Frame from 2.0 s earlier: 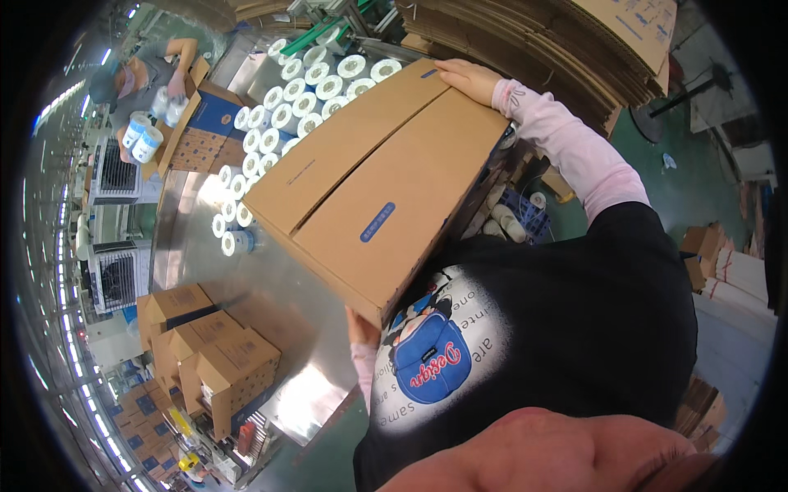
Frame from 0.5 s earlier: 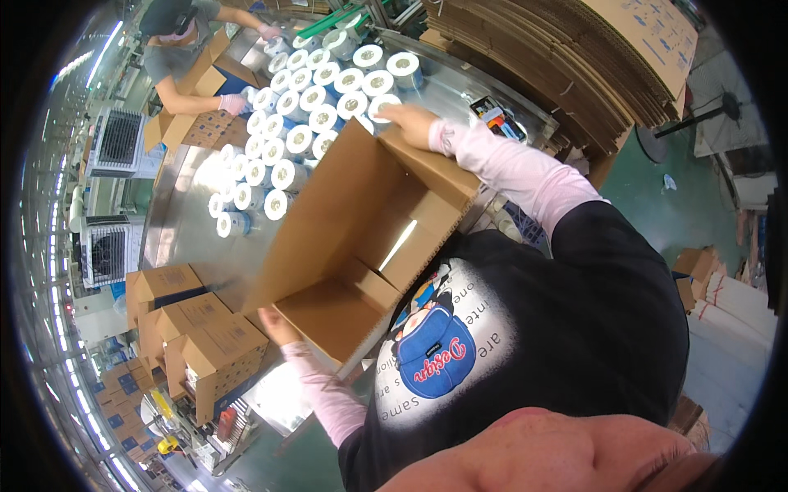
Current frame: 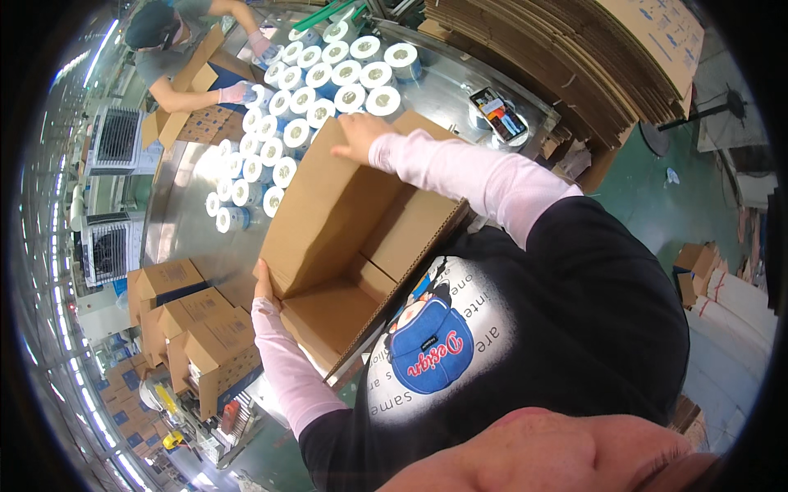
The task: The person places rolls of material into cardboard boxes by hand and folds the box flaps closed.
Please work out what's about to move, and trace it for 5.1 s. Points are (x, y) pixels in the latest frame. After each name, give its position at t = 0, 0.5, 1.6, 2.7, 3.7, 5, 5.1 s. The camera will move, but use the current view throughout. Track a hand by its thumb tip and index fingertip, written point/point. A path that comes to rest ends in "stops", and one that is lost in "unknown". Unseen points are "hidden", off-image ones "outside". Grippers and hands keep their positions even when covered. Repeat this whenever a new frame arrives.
brown cardboard box with blue print: (357, 246) (373, 263) (372, 247) stops
white roll in blue wrapper: hidden hidden (262, 175) (367, 235) stops
white roll in blue wrapper: hidden hidden (253, 205) (398, 251) stops
white roll in blue wrapper: hidden hidden (354, 92) (380, 201) stops
white roll in blue wrapper: hidden hidden (365, 98) (410, 215) stops
white roll in blue wrapper: hidden hidden hidden (301, 175) (227, 167) (317, 278) (324, 286)
white roll in blue wrapper: hidden hidden hidden (324, 178) (257, 174) (356, 310) (356, 310)
white roll in blue wrapper: hidden hidden hidden hidden (373, 63) (354, 269) (354, 269)
white roll in blue wrapper: hidden hidden hidden (408, 120) (393, 43) (373, 282) (373, 282)
left hand: (261, 263)/(278, 268) (321, 239)/(309, 230) (259, 206)/(259, 200) (315, 174)/(312, 163) (241, 210)/(240, 203) (336, 187)/(330, 178) (351, 161)/(341, 150)
right hand: (333, 161)/(340, 130) (344, 218)/(346, 206) (356, 91)/(351, 91) (409, 116)/(408, 108) (381, 69)/(375, 69) (368, 162)/(353, 147) (363, 135)/(351, 120)

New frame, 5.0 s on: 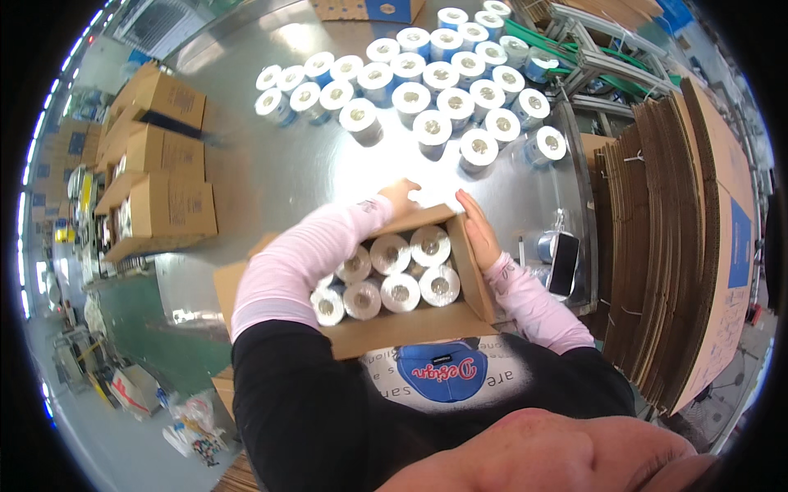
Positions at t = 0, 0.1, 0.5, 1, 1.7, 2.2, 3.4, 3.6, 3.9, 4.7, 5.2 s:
white roll in blue wrapper: (411, 101) (411, 101) (414, 103) (409, 99) (300, 272) hidden (302, 271) stops
white roll in blue wrapper: (432, 130) (432, 130) (432, 136) (420, 119) (316, 314) hidden (312, 310) stops
white roll in blue wrapper: (501, 127) (501, 127) (511, 128) (487, 181) (352, 258) (344, 256) stops
white roll in blue wrapper: (479, 150) (479, 150) (480, 150) (437, 205) (361, 303) stops
white roll in blue wrapper: hidden hidden hidden hidden hidden hidden (395, 89) (392, 198) (381, 242) stops
white roll in blue wrapper: hidden hidden hidden hidden (345, 145) (363, 130) (369, 111) (387, 242) (393, 302) (392, 289) (392, 289)
white roll in blue wrapper: hidden hidden hidden hidden hidden hidden (487, 159) (482, 125) (424, 231) stops
white roll in blue wrapper: hidden hidden hidden hidden hidden hidden (522, 167) (569, 154) (438, 293) (439, 278) (439, 278)
white roll in blue wrapper: hidden hidden hidden hidden hidden hidden hidden hidden (417, 110) (407, 108) (400, 128)
white roll in blue wrapper: hidden hidden hidden hidden hidden hidden hidden hidden (540, 138) (542, 121) (505, 188)
white roll in blue wrapper: hidden hidden hidden hidden hidden hidden hidden hidden (551, 170) (546, 157) (545, 150)
left hand: (417, 191)/(419, 176) (447, 183)/(448, 163) (430, 127)/(427, 118) (383, 124)/(383, 113) (320, 302)/(327, 277) (358, 123)/(340, 114) (343, 117)/(349, 106) (366, 234)/(378, 210) (385, 294)/(396, 274) (437, 141)/(430, 120) (437, 148)/(413, 138)
right hand: (470, 218)/(470, 190) (483, 183)/(488, 161) (484, 151)/(492, 138) (498, 188)/(499, 179) (357, 306)/(338, 289) (488, 147)/(491, 130) (518, 186)/(523, 171) (554, 149)/(536, 119) (434, 278)/(420, 266) (553, 155)/(537, 145) (485, 215)/(487, 201)

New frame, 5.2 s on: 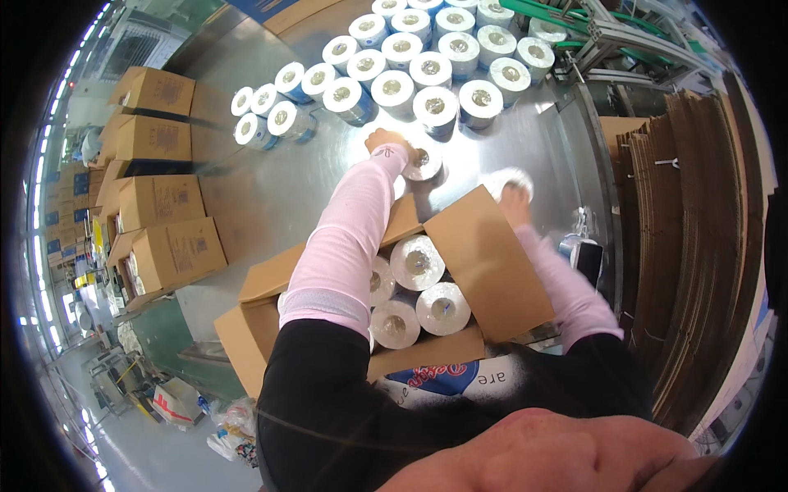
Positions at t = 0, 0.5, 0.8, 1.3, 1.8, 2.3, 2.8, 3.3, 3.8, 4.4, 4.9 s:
brown cardboard box with blue print: (382, 289) (382, 289) (382, 289) (382, 289) (382, 289) (382, 289) (382, 289) (382, 289) (365, 280) (368, 273) (362, 313)
white roll in blue wrapper: (379, 139) (274, 276) (273, 329) (270, 322) (266, 316) (266, 316) (266, 316) (266, 316) (266, 316) hidden hidden
white roll in blue wrapper: (420, 159) (292, 306) (297, 375) (288, 364) (288, 364) (288, 364) (288, 364) (288, 364) (288, 364) hidden hidden
white roll in blue wrapper: (511, 187) (451, 176) (310, 302) (309, 331) (309, 331) (309, 331) (309, 331) (309, 331) (309, 331) hidden hidden
white roll in blue wrapper: (551, 151) (542, 168) (342, 356) (338, 366) (338, 366) (338, 366) (338, 366) (338, 366) (338, 366) hidden hidden
white roll in blue wrapper: hidden hidden hidden (325, 121) (339, 102) (329, 136) (338, 149) (357, 286) (382, 271) (382, 271) hidden
white roll in blue wrapper: hidden hidden hidden (362, 133) (376, 120) (369, 139) (352, 181) (389, 333) (401, 318) hidden hidden
white roll in blue wrapper: hidden hidden hidden (493, 110) (513, 82) (511, 145) (506, 136) (408, 272) (446, 261) (446, 261) hidden
white roll in blue wrapper: hidden hidden hidden (460, 131) (482, 109) (487, 160) (535, 155) (438, 325) (461, 311) hidden hidden
left hand: (425, 153)/(398, 144) (271, 289)/(282, 263) (292, 361)/(292, 345) (338, 198)/(333, 175) (380, 120)/(371, 99) (366, 137)/(344, 128) (308, 197)/(314, 162) (373, 349)/(380, 324) (259, 334)/(241, 319) (328, 322)/(296, 292) (353, 331)/(333, 306)
right hand: (493, 216)/(493, 200) (510, 168)/(491, 141) (344, 342)/(320, 327) (419, 249)/(409, 216) (491, 110)/(496, 87) (483, 173)/(491, 156) (553, 167)/(544, 153) (428, 324)/(416, 313) (558, 267)/(559, 262) (411, 188)/(417, 164) (464, 301)/(456, 278)

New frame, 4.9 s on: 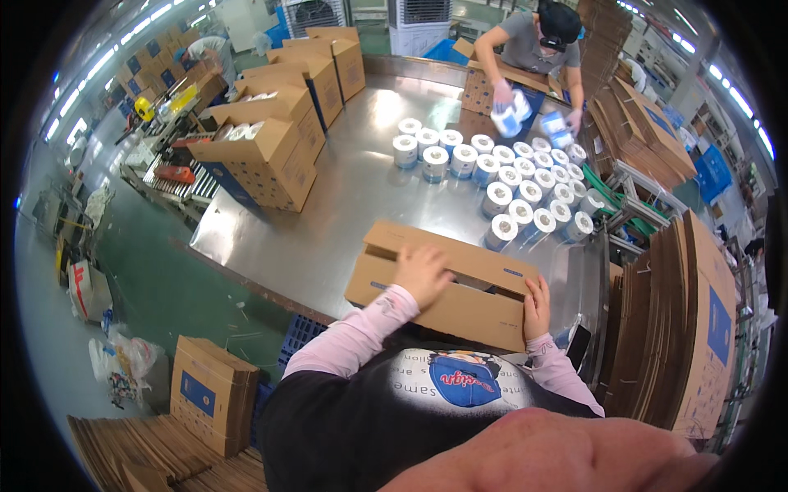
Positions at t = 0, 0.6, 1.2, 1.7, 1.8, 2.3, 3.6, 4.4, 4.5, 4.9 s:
brown cardboard box with blue print: (446, 285) (299, 237) (244, 197) stops
brown cardboard box with blue print: (714, 326) (714, 326) (710, 333) (696, 302) (674, 266) (476, 212) (472, 258) (517, 292) (516, 282) (449, 242)
left hand: (451, 281)/(448, 258) (334, 224)/(328, 202) (414, 335)/(409, 326) (397, 326)/(394, 314) (397, 313)/(394, 300) (374, 151)/(340, 120) (386, 300)/(381, 275) (407, 297)/(411, 304) (394, 287)/(400, 284) (455, 233)/(460, 208)
right hand: (526, 298)/(527, 282) (425, 303)/(417, 279) (686, 355)/(707, 351) (679, 347)/(681, 339) (676, 330)/(677, 315) (581, 252)/(587, 244) (485, 304)/(491, 302) (612, 289)/(617, 283) (617, 295)/(606, 291) (538, 269)/(526, 265)

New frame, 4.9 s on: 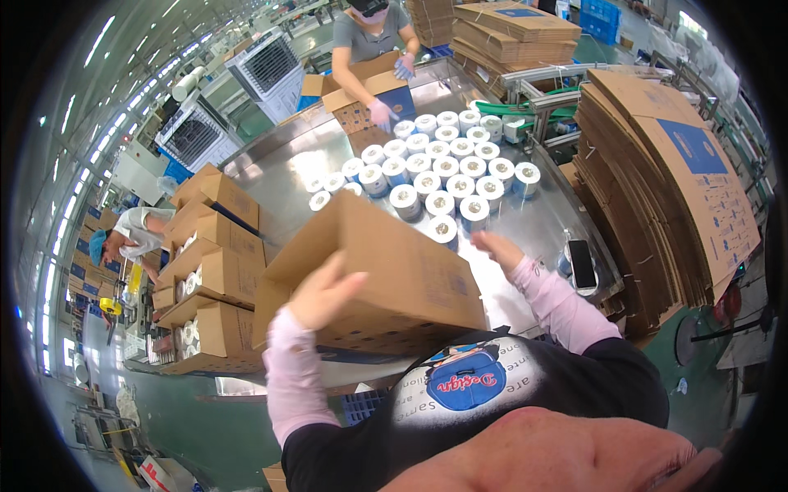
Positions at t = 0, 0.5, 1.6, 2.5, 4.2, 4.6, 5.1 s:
brown cardboard box with blue print: (369, 283) (402, 284) (422, 287) (428, 306) stops
white roll in blue wrapper: hidden hidden hidden (421, 225) (434, 291) stops
white roll in blue wrapper: hidden hidden hidden (441, 249) (451, 320) stops
white roll in blue wrapper: hidden hidden hidden (489, 197) (464, 274) stops
white roll in blue wrapper: hidden hidden hidden (471, 219) (482, 303) stops
white roll in blue wrapper: hidden hidden hidden (439, 149) (439, 149) (425, 181) (405, 191)
white roll in blue wrapper: hidden hidden hidden hidden (440, 192) (434, 218) (427, 207)
white roll in blue wrapper: hidden hidden hidden (529, 172) (529, 172) (528, 174) (520, 228)
white roll in blue wrapper: hidden hidden hidden (503, 165) (503, 165) (506, 178) (481, 226)
left hand: (362, 276)/(359, 248) (308, 278)/(283, 263) (340, 255)/(337, 272) (440, 245)/(437, 232) (438, 211)/(439, 203) (431, 216)/(433, 204) (414, 207)/(406, 202)
right hand: (479, 234)/(470, 235) (484, 232)/(472, 200) (463, 209)/(477, 202) (478, 199)/(479, 189) (522, 189)/(523, 179) (512, 190)/(520, 185) (527, 229)/(528, 224)

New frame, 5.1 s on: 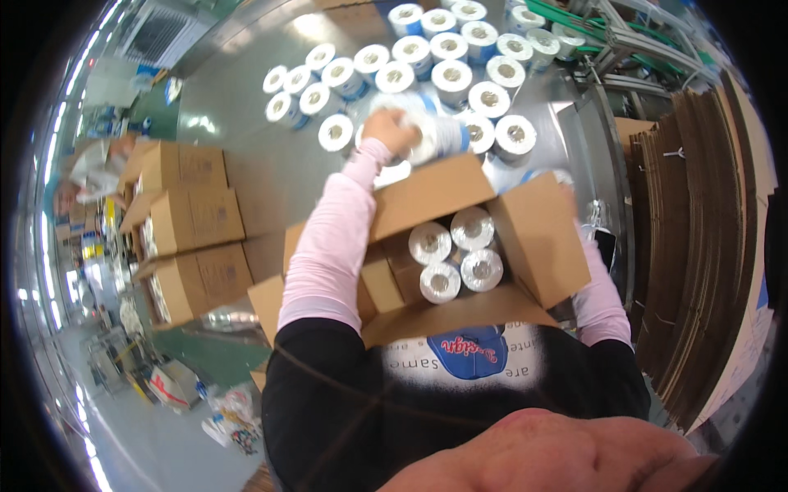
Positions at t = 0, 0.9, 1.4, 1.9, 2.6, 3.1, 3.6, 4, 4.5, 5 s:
white roll in blue wrapper: (400, 113) (338, 271) (345, 276) hidden hidden hidden hidden hidden hidden hidden
white roll in blue wrapper: (431, 138) (357, 309) (359, 309) (359, 309) (359, 309) hidden hidden hidden hidden hidden
white roll in blue wrapper: (548, 182) (373, 264) (379, 259) (379, 259) (379, 259) hidden hidden hidden hidden hidden
white roll in blue wrapper: (499, 188) (388, 306) (392, 296) (392, 296) (392, 296) hidden hidden hidden hidden hidden
white roll in blue wrapper: (336, 133) (336, 133) (336, 133) (350, 134) (338, 232) (322, 276) hidden hidden hidden hidden
white roll in blue wrapper: (391, 124) (391, 124) (391, 124) (385, 150) (315, 281) (338, 317) hidden hidden hidden hidden
white roll in blue wrapper: hidden hidden (473, 118) (488, 120) (440, 166) (364, 265) stops
white roll in blue wrapper: hidden hidden (459, 155) (465, 154) (478, 198) (378, 308) stops
white roll in blue wrapper: hidden hidden hidden (403, 83) (403, 83) (403, 83) (403, 83) (399, 83) (414, 81) (379, 266)
white roll in blue wrapper: hidden hidden hidden (455, 91) (455, 91) (455, 91) (455, 91) (443, 98) (430, 92) (403, 333)
white roll in blue wrapper: hidden hidden hidden (503, 103) (503, 103) (503, 103) (503, 103) (498, 99) (476, 155) (394, 335)
white roll in blue wrapper: hidden hidden (515, 142) (515, 142) (515, 142) (515, 142) (563, 178) (484, 156) (523, 178) (483, 289)
left hand: (412, 131)/(403, 118) (357, 301)/(358, 280) (416, 187)/(413, 165) (382, 150)/(370, 134) (313, 260)/(331, 239) (332, 300)/(335, 282) (428, 127)/(420, 107) (437, 101)/(414, 90) (396, 97)/(395, 87) (399, 299)/(400, 275)
right hand: (555, 184)/(558, 177) (395, 298)/(387, 284) (490, 185)/(492, 161) (465, 151)/(468, 135) (474, 160)/(453, 148) (379, 315)/(362, 299) (569, 177)/(578, 167) (490, 144)/(480, 130) (504, 191)/(508, 187) (495, 272)/(472, 249)

